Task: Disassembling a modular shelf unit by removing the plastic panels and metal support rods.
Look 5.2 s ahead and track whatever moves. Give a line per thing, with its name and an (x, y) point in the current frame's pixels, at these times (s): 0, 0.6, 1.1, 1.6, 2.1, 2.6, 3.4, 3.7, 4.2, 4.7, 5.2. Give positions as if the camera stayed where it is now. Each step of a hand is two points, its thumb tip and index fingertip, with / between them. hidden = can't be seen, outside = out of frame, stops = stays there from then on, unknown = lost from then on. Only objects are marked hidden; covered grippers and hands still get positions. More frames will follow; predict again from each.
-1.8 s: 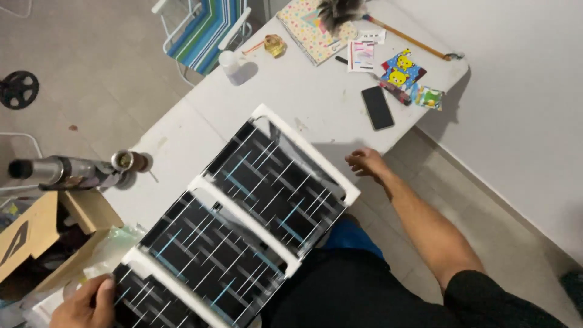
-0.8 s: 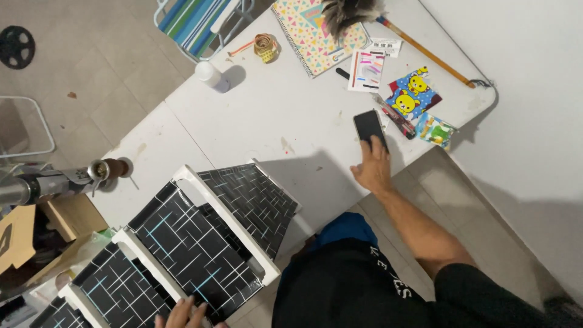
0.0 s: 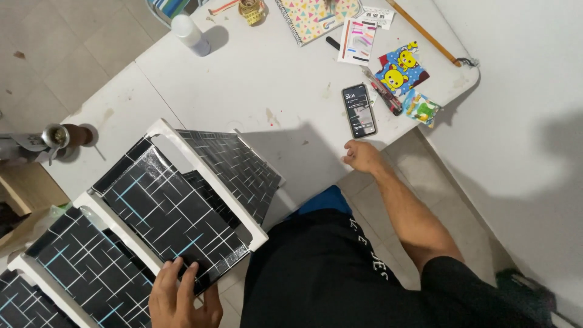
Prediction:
black patterned modular shelf unit: (137, 241) (147, 243) (147, 247) (142, 243) (79, 318) (75, 320) (87, 326) outside (119, 306) (116, 310) (112, 311)
large black shelf panel with white brackets: (232, 171) (232, 171) (232, 171) (232, 171) (205, 186) (226, 188) (227, 193) (238, 218) (253, 201) (259, 202) (269, 195)
left hand: (212, 277)/(194, 263) (212, 280)/(192, 265) (212, 281)/(190, 268) (234, 277)/(205, 263) (262, 250)/(256, 232) (274, 261)/(264, 248) (282, 272)/(276, 264) (265, 267)/(251, 241) (186, 162)/(192, 168) (181, 166)/(189, 178) (178, 159)/(184, 170)
right hand: (342, 159)/(345, 149) (327, 160)/(332, 156) (315, 162)/(331, 161) (309, 178)/(315, 168) (244, 286)/(241, 246) (270, 299)/(271, 253) (289, 291)/(292, 257) (238, 220)/(226, 199) (189, 161)/(204, 158) (180, 169)/(214, 156) (227, 160)/(212, 143)

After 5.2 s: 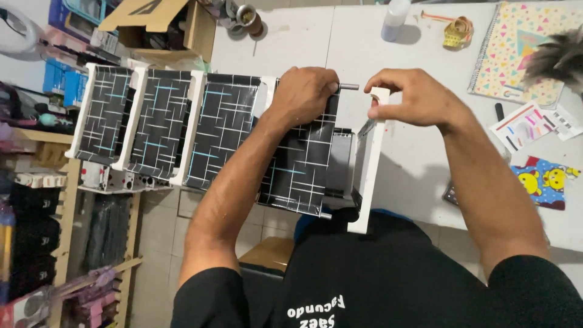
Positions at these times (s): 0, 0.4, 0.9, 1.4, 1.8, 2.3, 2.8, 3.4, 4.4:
black patterned modular shelf unit: (223, 137) (226, 134) (234, 153) (245, 148) (252, 166) (278, 142) (285, 133) (267, 126) (245, 167)
large black shelf panel with white brackets: (367, 164) (360, 164) (376, 148) (389, 145) (396, 156) (399, 155) (401, 138) (389, 127) (416, 179)
small black patterned plastic panel: hidden hidden hidden hidden (327, 227) hidden hidden hidden (363, 215)
left hand: (334, 88)/(329, 99) (266, 167)/(268, 150) (216, 199)/(200, 192) (240, 182)/(243, 185) (248, 169)/(250, 171) (280, 127)/(279, 122) (373, 225)/(371, 216) (375, 202)/(367, 200) (418, 137)/(399, 135)
right hand: (367, 115)/(366, 96) (388, 154)/(400, 131) (380, 216)/(389, 203) (344, 203)/(354, 194) (403, 184)/(418, 196) (395, 186)/(405, 180) (377, 232)/(378, 205) (375, 207)/(382, 202) (406, 123)/(413, 99)

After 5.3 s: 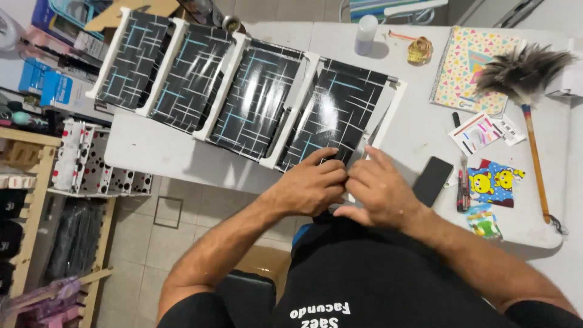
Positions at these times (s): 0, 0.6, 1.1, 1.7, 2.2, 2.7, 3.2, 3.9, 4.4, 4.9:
black patterned modular shelf unit: (246, 100) (248, 103) (248, 109) (250, 108) (216, 97) (213, 98) (217, 96) (230, 94) (236, 93) (209, 92)
large black shelf panel with white brackets: (383, 128) (387, 129) (384, 131) (385, 128) (435, 152) (510, 98) (438, 131) (443, 126) stops
small black patterned plastic panel: (335, 118) (340, 119) (339, 118) (340, 117) (319, 113) (319, 113) (319, 113) (323, 116) (324, 118) (386, 141)
left hand: (348, 200)/(339, 191) (355, 205)/(347, 199) (353, 204)/(348, 201) (341, 197)/(335, 196) (324, 194)/(331, 180) (311, 188)/(309, 167) (294, 197)/(290, 177) (290, 168)/(281, 129) (289, 178)/(284, 135) (287, 172)/(284, 136)
right hand: (332, 209)/(348, 186) (345, 211)/(368, 207) (347, 210)/(371, 208) (362, 211)/(386, 207) (501, 134)/(526, 121) (576, 178)/(568, 182) (453, 193)/(451, 200) (338, 125)/(338, 145) (346, 133)/(351, 157) (401, 159)/(407, 180)

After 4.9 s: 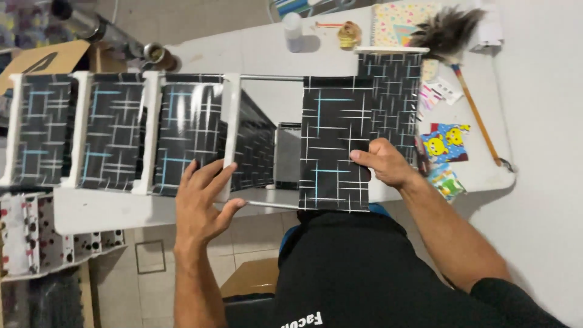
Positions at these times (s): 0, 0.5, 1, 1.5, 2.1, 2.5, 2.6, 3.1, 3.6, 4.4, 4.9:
black patterned modular shelf unit: (150, 135) (171, 138) (165, 135) (174, 136) (179, 135) stops
small black patterned plastic panel: (335, 144) (422, 134) (448, 110) (331, 165) (104, 270) (54, 216) (53, 196) (76, 183) (88, 190) (62, 186) (62, 193)
left hand: (249, 201)/(236, 166) (244, 197)/(232, 165) (258, 180)/(242, 152) (277, 185)/(257, 154) (97, 265)/(115, 246) (62, 227)/(79, 224) (68, 213)/(82, 210) (85, 193)/(96, 198) (89, 200)/(101, 204) (94, 191)/(79, 180) (94, 202)/(84, 192)
right hand: (357, 152)/(367, 170) (426, 131)/(427, 130) (458, 118)/(459, 119) (397, 96)/(384, 117) (163, 233)/(144, 204) (71, 257)/(52, 240) (49, 260)/(35, 243) (74, 245)/(76, 221) (83, 252)/(93, 231) (28, 230)/(33, 225) (288, 139)/(293, 137)

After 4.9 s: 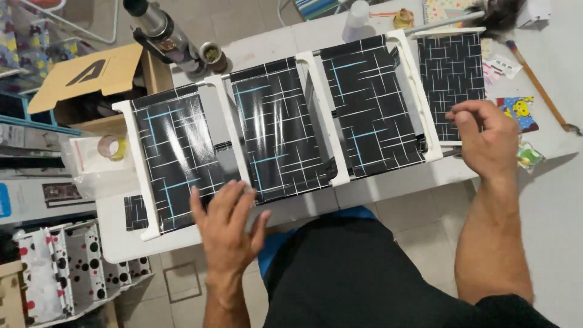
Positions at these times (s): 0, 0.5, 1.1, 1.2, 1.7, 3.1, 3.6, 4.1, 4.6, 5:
black patterned modular shelf unit: (278, 132) (288, 117) (275, 138) (263, 139) (234, 158) (242, 147) (242, 142) (245, 144) (246, 143) (238, 151)
metal support rod: (455, 152) (504, 127) (511, 156) (488, 162) (429, 178) (432, 169) (434, 165) (434, 166) (439, 45) (381, 46)
left hand: (252, 205)/(240, 194) (264, 158)/(273, 156) (247, 186)/(253, 183) (233, 189)/(239, 185) (391, 192)/(385, 168) (398, 184)/(388, 174) (402, 184)/(389, 175) (402, 184)/(394, 173) (383, 86)/(368, 72) (360, 62)/(358, 61)
right hand: (467, 107)/(463, 106) (483, 137)/(498, 125) (451, 167)/(448, 159) (430, 176)/(426, 170) (387, 182)/(397, 184) (403, 177)/(416, 170) (416, 170)/(428, 169) (414, 170)/(431, 173) (433, 36)/(425, 40) (376, 52)/(376, 61)

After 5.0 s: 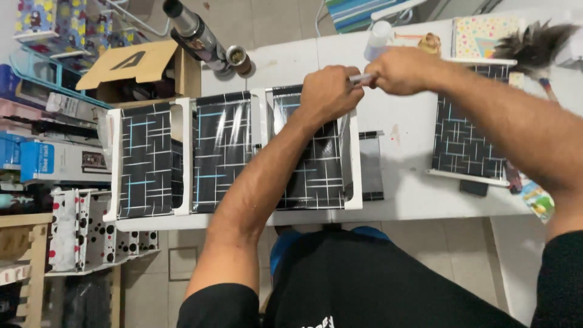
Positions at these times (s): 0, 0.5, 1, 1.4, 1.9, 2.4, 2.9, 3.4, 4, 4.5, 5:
black patterned modular shelf unit: (232, 153) (232, 150) (230, 148) (233, 150) (235, 148) (235, 148) (241, 158) (301, 160) (303, 178) (305, 167) (309, 171)
metal support rod: (378, 76) (400, 56) (375, 21) (384, 23) (408, 17) (411, 148) (372, 189) (435, 128) (418, 146) (451, 211) (496, 210)
metal support rod: (396, 76) (396, 76) (392, 72) (404, 72) (431, 41) (415, 151) (375, 190) (437, 130) (418, 145) (455, 206) (499, 213)
left hand: (355, 88)/(356, 87) (368, 83)/(361, 61) (352, 60)/(340, 62) (355, 67)/(344, 65) (388, 53)/(374, 63) (327, 190)/(321, 172) (144, 219)/(140, 212) (184, 190)/(174, 176) (206, 203)/(197, 185) (227, 251)/(229, 242) (178, 206)/(181, 217)
right hand: (375, 80)/(376, 88) (395, 63)/(401, 64) (366, 64)/(385, 68) (371, 75)/(395, 80) (463, 4)/(431, 12) (411, 142)/(407, 136) (355, 195)/(367, 192) (409, 127)/(414, 124) (407, 155)/(406, 147) (438, 221)/(433, 206) (474, 187)/(484, 180)

